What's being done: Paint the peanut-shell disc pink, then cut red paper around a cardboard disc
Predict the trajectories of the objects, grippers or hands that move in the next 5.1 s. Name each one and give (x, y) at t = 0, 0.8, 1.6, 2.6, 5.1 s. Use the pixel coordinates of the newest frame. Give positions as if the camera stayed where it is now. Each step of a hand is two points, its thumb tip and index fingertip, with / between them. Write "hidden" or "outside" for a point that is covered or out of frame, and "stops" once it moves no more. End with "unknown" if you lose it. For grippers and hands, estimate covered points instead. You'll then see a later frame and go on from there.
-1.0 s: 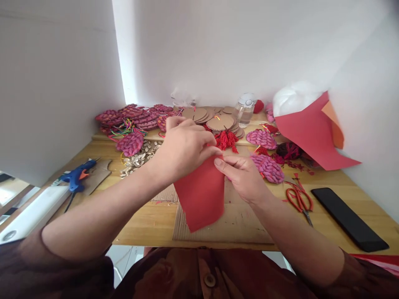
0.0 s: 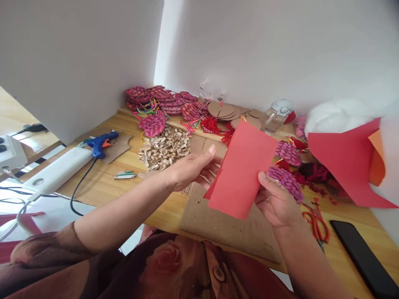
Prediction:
red paper rectangle: (242, 169) (247, 167) (235, 155) (224, 148) (239, 188)
left hand: (218, 145)/(227, 169) (222, 188)/(219, 181) (219, 180)/(212, 175) (220, 173)/(216, 169) (220, 182)/(212, 192)

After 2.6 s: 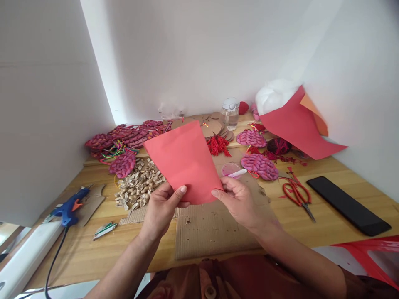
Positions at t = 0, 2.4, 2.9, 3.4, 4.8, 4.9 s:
red paper rectangle: (185, 163) (212, 193) (201, 193) (194, 185) (183, 184) (183, 182)
left hand: (189, 187)/(188, 183) (192, 195)/(191, 207) (185, 181)/(190, 187) (175, 176)/(179, 173) (166, 177)/(168, 174) (165, 175)/(168, 175)

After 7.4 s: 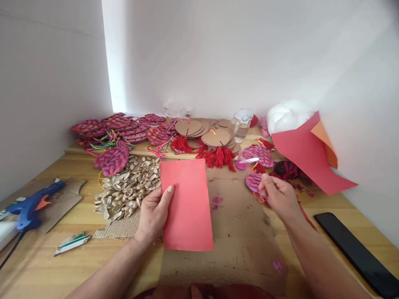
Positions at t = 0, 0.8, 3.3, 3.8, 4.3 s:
red paper rectangle: (187, 204) (206, 247) hidden hidden (248, 228)
left hand: (174, 189)/(177, 190) (187, 199)/(189, 183) (210, 174)/(209, 173) (164, 168)/(166, 168) (165, 172)/(170, 173)
right hand: (258, 175)/(257, 186) (201, 205)/(212, 218) unknown

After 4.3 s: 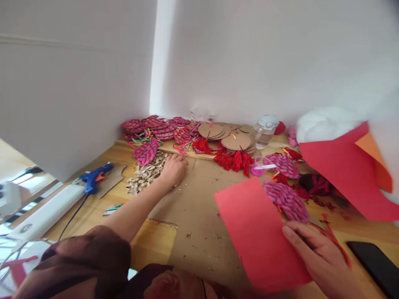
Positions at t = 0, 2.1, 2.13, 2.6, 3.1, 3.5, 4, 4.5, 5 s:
red paper rectangle: (261, 233) (230, 195) (233, 201) (249, 186) (224, 189) (215, 187) (211, 187) (212, 189) (202, 173)
cardboard disc with red tassel: hidden hidden hidden hidden hidden hidden hidden (232, 144) (225, 157)
left hand: (186, 167)/(190, 169) (211, 210)/(225, 203) (216, 218)/(229, 209) (194, 188)/(199, 182) (208, 194)/(208, 188) (200, 187)/(201, 188) (202, 190)/(201, 192) (201, 188)/(206, 189) (187, 174)/(188, 175)
right hand: (283, 228)/(280, 236) (249, 234)/(230, 212) (247, 236)/(224, 211) (263, 197)/(250, 190) (256, 197)/(246, 192) (248, 187)/(242, 188) (238, 148)/(243, 145) (244, 142)/(247, 142) (245, 149)/(246, 149)

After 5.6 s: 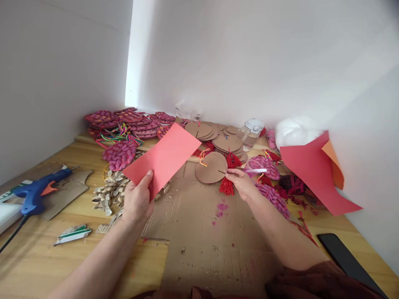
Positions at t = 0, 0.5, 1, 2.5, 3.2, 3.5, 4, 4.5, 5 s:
red paper rectangle: (163, 159) (166, 160) (168, 161) (171, 163) stops
cardboard disc with red tassel: (213, 166) (212, 170) (214, 181) (213, 171) (212, 174) (211, 175) stops
cardboard disc with red tassel: (206, 176) (205, 180) (197, 184) stops
left hand: (155, 172)/(150, 170) (156, 172)/(152, 171) (159, 172)/(154, 171) (161, 174)/(158, 172) stops
right hand: (225, 170)/(225, 170) (224, 172)/(226, 170) (223, 178)/(226, 175) (226, 180)/(231, 182) (226, 183)/(230, 184) (225, 183)/(228, 184) (224, 184)/(228, 181) (224, 181)/(227, 182) (225, 180)/(228, 182)

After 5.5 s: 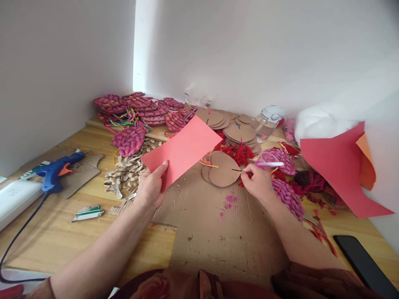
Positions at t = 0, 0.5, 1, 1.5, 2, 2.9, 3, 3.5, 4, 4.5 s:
red paper rectangle: (182, 151) (182, 151) (183, 151) (179, 164) (169, 158) stops
cardboard disc with red tassel: (224, 169) (220, 168) (218, 168) (217, 167) (217, 168) (217, 167) (217, 167) (230, 162) (243, 126) (239, 129)
cardboard disc with red tassel: (208, 173) (208, 173) (208, 173) (208, 173) (208, 173) (208, 173) (208, 173) (208, 173) (208, 173) (216, 168)
left hand: (169, 162)/(168, 160) (169, 162)/(168, 160) (170, 162)/(168, 160) (171, 165)/(178, 159) (160, 161)/(165, 152) (158, 161)/(163, 152) (158, 161)/(163, 152) (160, 161)/(164, 151) stops
right hand: (238, 170)/(244, 175) (238, 175)/(241, 177) (232, 174)/(238, 178) (233, 178)/(237, 172) (231, 180)/(235, 173) (232, 180)/(236, 173) (232, 178)/(236, 174) (249, 155)/(249, 160) (259, 116)/(254, 122) (232, 177)/(237, 175)

